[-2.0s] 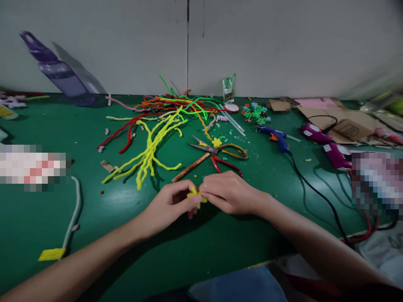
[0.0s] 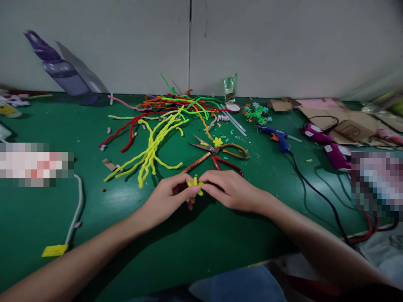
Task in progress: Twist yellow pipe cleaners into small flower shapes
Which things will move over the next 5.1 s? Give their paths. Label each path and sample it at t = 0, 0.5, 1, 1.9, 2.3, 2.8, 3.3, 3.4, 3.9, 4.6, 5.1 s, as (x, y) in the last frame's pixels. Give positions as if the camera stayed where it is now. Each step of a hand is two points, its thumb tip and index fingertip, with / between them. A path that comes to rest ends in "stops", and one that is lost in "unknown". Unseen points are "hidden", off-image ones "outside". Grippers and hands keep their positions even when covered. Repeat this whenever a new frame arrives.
yellow pipe cleaner flower: (196, 185) (195, 185) (196, 183) (196, 185) (198, 189) (198, 188) (195, 186) (196, 187) (198, 188) (196, 187) (201, 194)
left hand: (202, 188)/(196, 194) (203, 187)/(196, 195) (203, 188)/(194, 193) (203, 189)/(193, 195) (205, 190)/(195, 197) (203, 190)/(197, 197) (201, 190)/(197, 196) (200, 192)/(197, 197) (201, 191)/(199, 198) (197, 180)/(196, 191) (201, 198)/(202, 199)
right hand: (202, 187)/(202, 191) (205, 189)/(208, 192) (201, 188)/(209, 197) (201, 193)/(204, 200) (206, 190)/(208, 194) (204, 186)/(204, 193) (202, 189)/(211, 200) (201, 190)/(209, 199) (204, 191)/(213, 198) (203, 189)/(206, 189) (205, 199)/(214, 205)

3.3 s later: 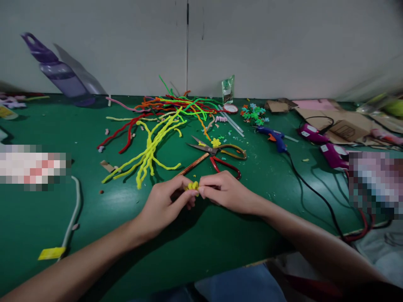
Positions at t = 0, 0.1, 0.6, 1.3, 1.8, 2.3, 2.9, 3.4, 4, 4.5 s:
yellow pipe cleaner flower: (193, 187) (194, 187) (196, 189) (194, 187) (199, 195) (194, 186) (193, 183) (193, 182) (198, 194) (193, 185)
left hand: (199, 191)/(195, 196) (199, 192)/(196, 197) (199, 192)/(197, 198) (195, 181)/(195, 191) (199, 199)/(200, 199) (202, 191)/(195, 195) (200, 186)/(191, 193) (201, 186)/(195, 189) (204, 194)/(193, 204) (199, 189)/(193, 196)
right hand: (200, 190)/(209, 200) (199, 190)/(207, 199) (202, 192)/(211, 199) (201, 190)/(204, 190) (203, 199)/(212, 206) (201, 187)/(207, 196) (200, 188)/(202, 192) (201, 190)/(204, 194) (203, 190)/(199, 192) (200, 191)/(207, 199)

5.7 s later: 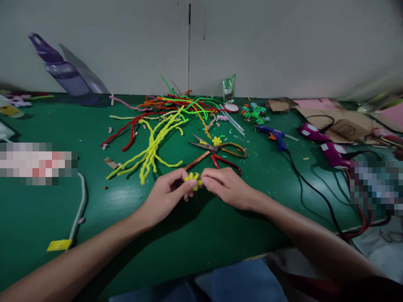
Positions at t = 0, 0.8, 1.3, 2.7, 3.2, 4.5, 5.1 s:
yellow pipe cleaner flower: (193, 180) (196, 184) (196, 183) (199, 187) (198, 184) stops
left hand: (199, 182)/(189, 191) (202, 186)/(194, 196) (200, 185)/(192, 195) (200, 188)/(196, 195) (200, 183)/(194, 193) stops
right hand: (201, 180)/(205, 191) (203, 187)/(207, 194) (205, 186)/(204, 191) (205, 189)/(211, 197) (205, 187)/(201, 188) (204, 186)/(202, 186) (204, 180)/(208, 190)

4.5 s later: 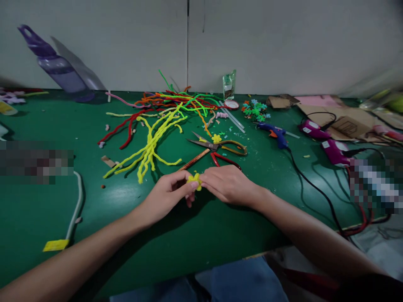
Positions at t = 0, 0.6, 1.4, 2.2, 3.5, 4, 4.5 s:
left hand: (202, 184)/(194, 192) (202, 184)/(194, 191) (201, 186)/(193, 191) (201, 187)/(197, 192) (200, 188)/(195, 194) (48, 125)/(67, 124) outside
right hand: (203, 185)/(202, 185) (203, 179)/(207, 188) (201, 185)/(205, 191) (200, 180)/(207, 190) (198, 180)/(204, 191) (204, 178)/(212, 193) (202, 179)/(211, 193)

